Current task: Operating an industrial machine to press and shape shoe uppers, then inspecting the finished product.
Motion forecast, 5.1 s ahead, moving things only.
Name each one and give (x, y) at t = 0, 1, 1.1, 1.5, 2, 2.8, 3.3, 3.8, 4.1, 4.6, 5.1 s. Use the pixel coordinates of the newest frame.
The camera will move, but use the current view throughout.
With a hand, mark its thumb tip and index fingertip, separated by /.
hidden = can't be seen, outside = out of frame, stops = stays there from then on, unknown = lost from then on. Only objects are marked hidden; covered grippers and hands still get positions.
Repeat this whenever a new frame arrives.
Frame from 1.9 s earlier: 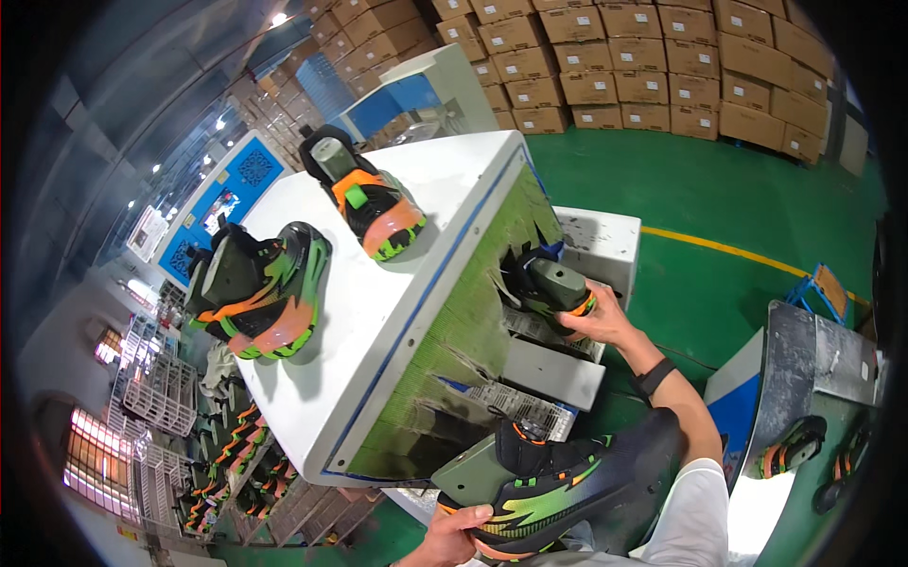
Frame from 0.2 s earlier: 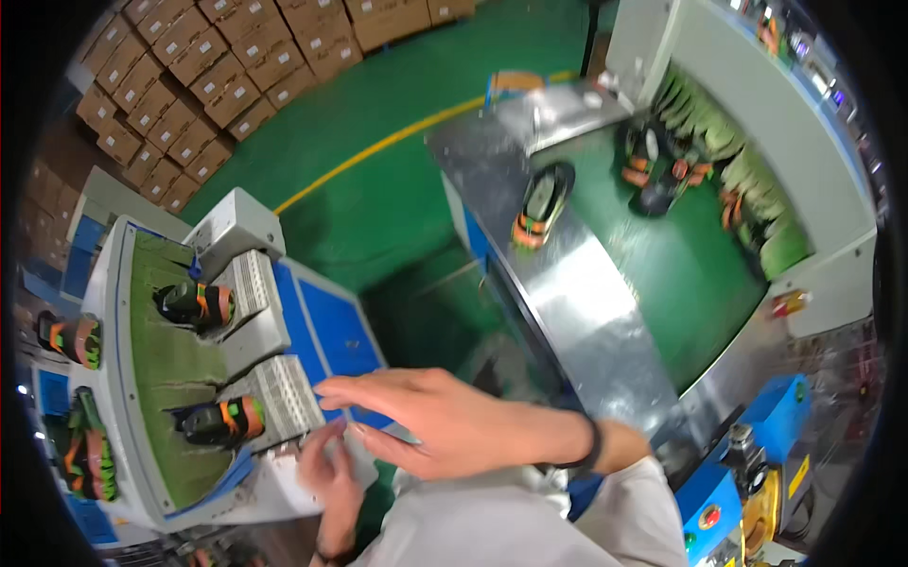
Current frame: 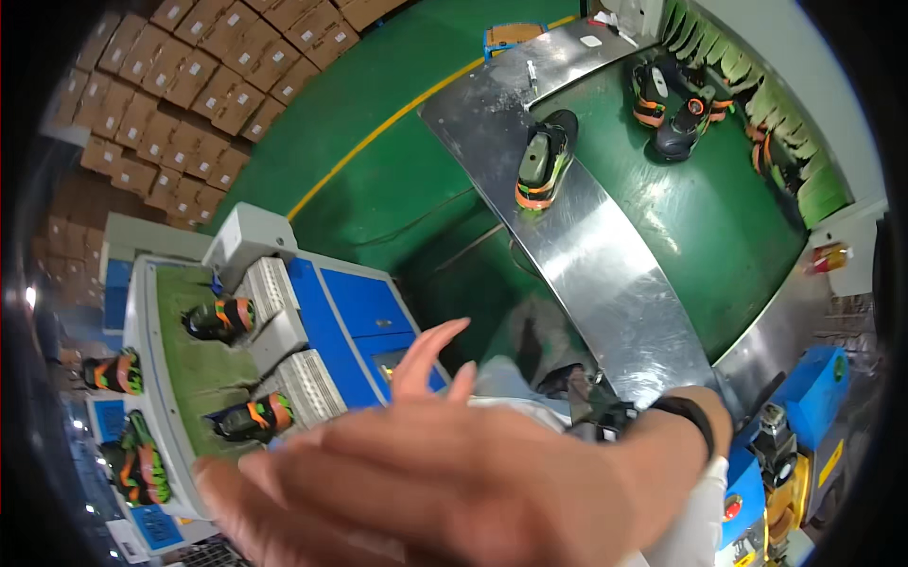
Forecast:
black, green and orange sneaker: (688, 122) (693, 135) (702, 147) (681, 185) (713, 457) (792, 519) (782, 516) (780, 516) (793, 529) stops
left hand: (471, 373)/(460, 325) (542, 173)/(549, 163) (547, 171)/(553, 158) (687, 187)/(685, 248) (675, 399)/(703, 401) (652, 398)/(664, 396) (628, 401)/(644, 400) (646, 396)/(658, 397) (667, 393)/(677, 395) (610, 418)/(617, 417) (573, 204)/(579, 183)
right hand: (362, 498)/(289, 468) (690, 142)/(700, 154) (705, 154)/(702, 163) (675, 260)/(708, 199) (627, 476)/(665, 480) (767, 545)/(767, 542) (773, 536)/(770, 544) (780, 520)/(771, 538) (734, 517)/(750, 543) (628, 493)/(642, 490) (616, 432)/(626, 428)

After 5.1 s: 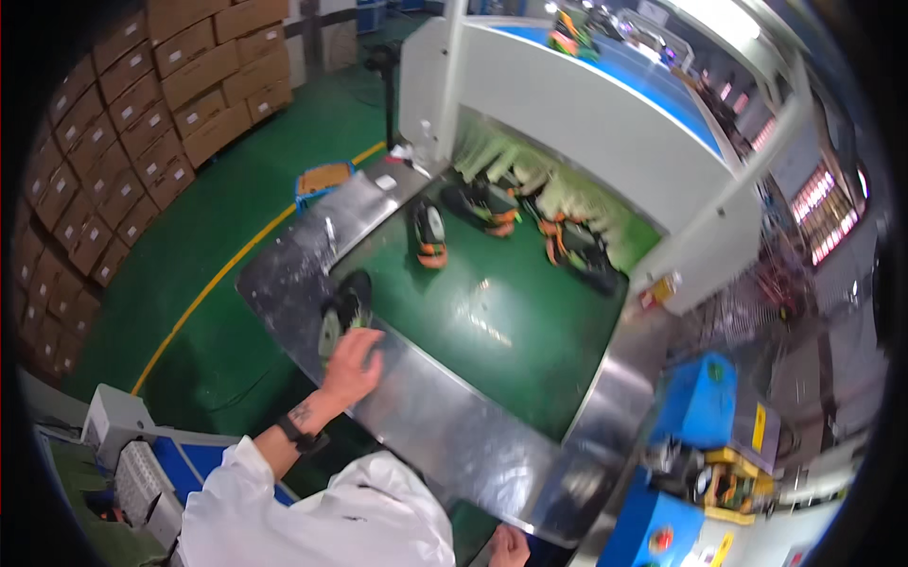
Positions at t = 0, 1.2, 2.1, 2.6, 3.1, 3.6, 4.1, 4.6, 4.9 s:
black, green and orange sneaker: hidden hidden outside hidden (486, 557) (522, 561) (513, 561) (530, 564) (509, 538)
black, green and orange sneaker: (428, 231) (488, 335) hidden hidden outside outside outside outside hidden
left hand: (377, 360)/(376, 340) (469, 314)/(486, 295) outside outside (410, 556)/(436, 552) (495, 547)/(516, 536) (501, 542)/(516, 535) (520, 542)/(537, 537) (473, 520)/(490, 508)
right hand: (499, 528)/(509, 520) (483, 406)/(527, 367) unknown

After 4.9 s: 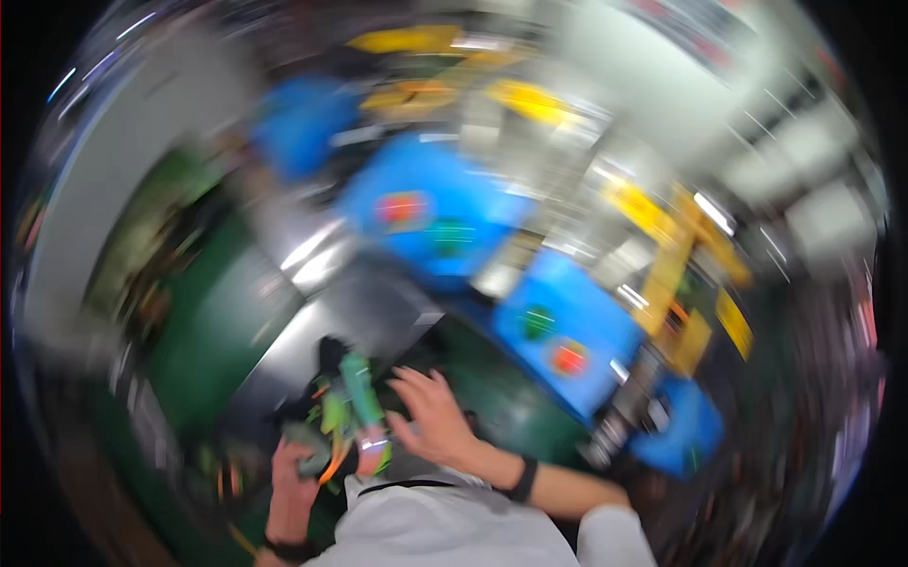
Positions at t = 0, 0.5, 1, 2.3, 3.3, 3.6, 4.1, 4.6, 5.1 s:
black, green and orange sneaker: (227, 472) (227, 472) (203, 466) outside hidden hidden hidden hidden hidden
black, green and orange sneaker: (400, 73) (400, 73) (400, 73) (400, 73) (400, 73) (400, 73) (400, 73) (398, 81) (317, 41)
black, green and orange sneaker: (345, 414) (251, 420) (240, 415) hidden hidden hidden hidden hidden hidden
black, green and orange sneaker: (168, 243) (168, 243) (168, 243) hidden (180, 248) (168, 286) (169, 362) (306, 242) (377, 177)
left hand: (309, 450)/(308, 424) (260, 467)/(227, 461) (182, 477)/(177, 459) outside (181, 401)/(171, 392) (177, 391)/(166, 385) (168, 395)/(192, 356) (385, 138)/(386, 115) (302, 100)/(324, 77)
right hand: (400, 411)/(404, 375) (299, 453)/(312, 402) (247, 440)/(263, 406) unknown

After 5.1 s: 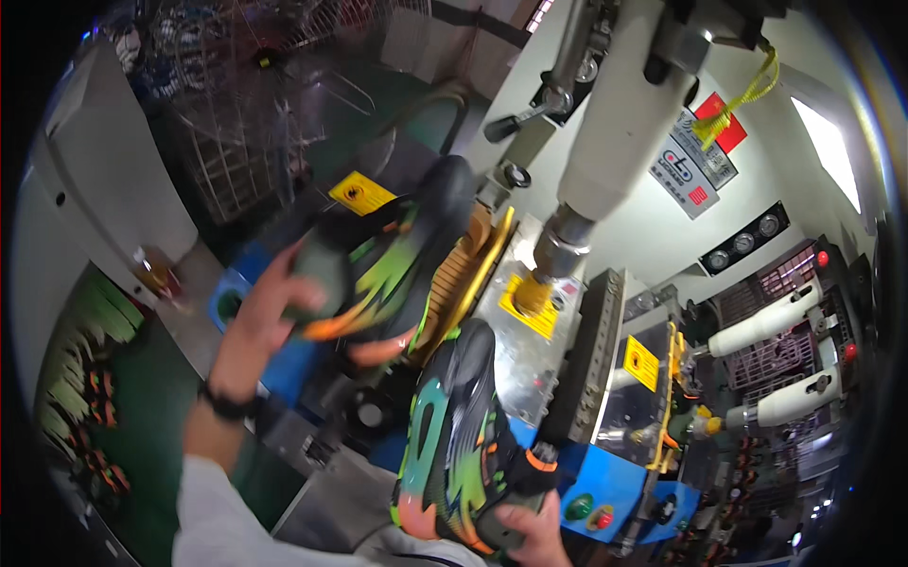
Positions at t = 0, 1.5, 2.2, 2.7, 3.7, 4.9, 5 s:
black, green and orange sneaker: (380, 266) (269, 509) outside outside stops
black, green and orange sneaker: hidden hidden hidden hidden hidden (646, 411) (660, 453)
black, green and orange sneaker: (465, 439) (423, 266) (423, 266) hidden hidden hidden hidden
black, green and orange sneaker: (102, 494) (102, 494) (102, 494) (102, 494) outside (677, 537) (672, 530)
left hand: (319, 300)/(333, 250) (249, 562)/(240, 545) outside outside outside (647, 411)/(648, 401) (638, 471)/(646, 446)
right hand: (506, 509)/(506, 477) (408, 357)/(448, 307) outside (275, 535)/(256, 504) outside (666, 556)/(665, 540) (668, 557)/(666, 544)

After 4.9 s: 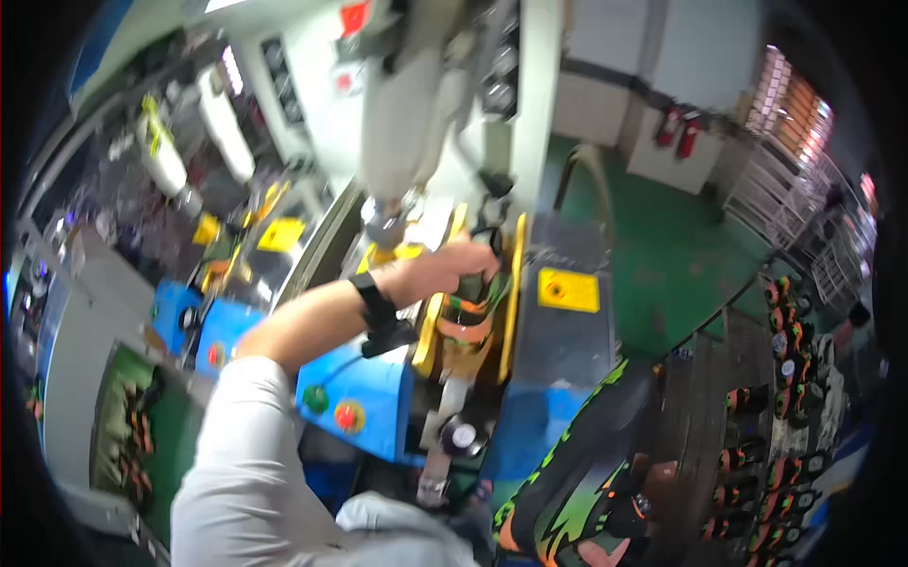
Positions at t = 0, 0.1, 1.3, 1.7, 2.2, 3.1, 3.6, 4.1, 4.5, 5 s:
black, green and orange sneaker: outside outside outside outside outside (244, 514) hidden hidden hidden hidden
black, green and orange sneaker: (475, 291) (462, 328) (286, 476) (273, 503) (268, 523) outside hidden hidden hidden hidden
black, green and orange sneaker: (582, 475) (561, 460) (397, 318) (397, 318) hidden hidden hidden hidden hidden hidden
left hand: (470, 290)/(475, 280) (412, 354)/(428, 323) (258, 501)/(261, 475) (258, 532)/(255, 510) (293, 541)/(270, 536) (218, 553)/(215, 517) unknown
right hand: (590, 514)/(600, 483) (586, 516)/(597, 491) (379, 369)/(398, 336) (300, 436)/(298, 412) (322, 508)/(315, 475) outside unknown

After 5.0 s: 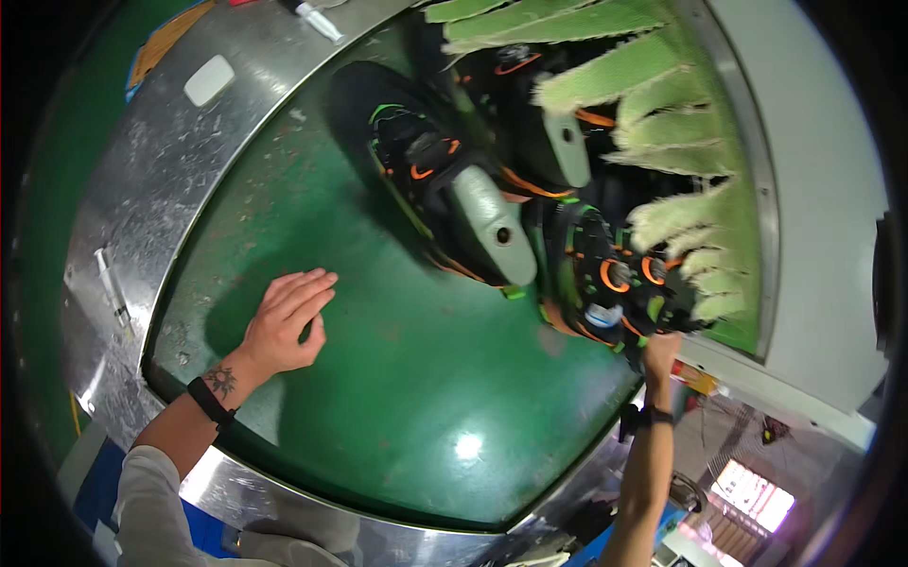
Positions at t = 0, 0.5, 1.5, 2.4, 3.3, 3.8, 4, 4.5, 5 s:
black, green and orange sneaker: hidden hidden outside (657, 503) outside outside outside (220, 521) (198, 488)
black, green and orange sneaker: (661, 309) (484, 485) outside outside (631, 544) (631, 544) (631, 544) hidden hidden
left hand: (307, 311)/(321, 285) (331, 362)/(334, 334) outside (565, 493)/(577, 488) outside/(515, 549) outside outside (227, 513)/(190, 472) (209, 530)/(173, 486)
right hand: (635, 316)/(645, 307) (498, 516)/(492, 495) outside outside outside outside outside (468, 564)/(495, 530) (403, 362)/(402, 340)

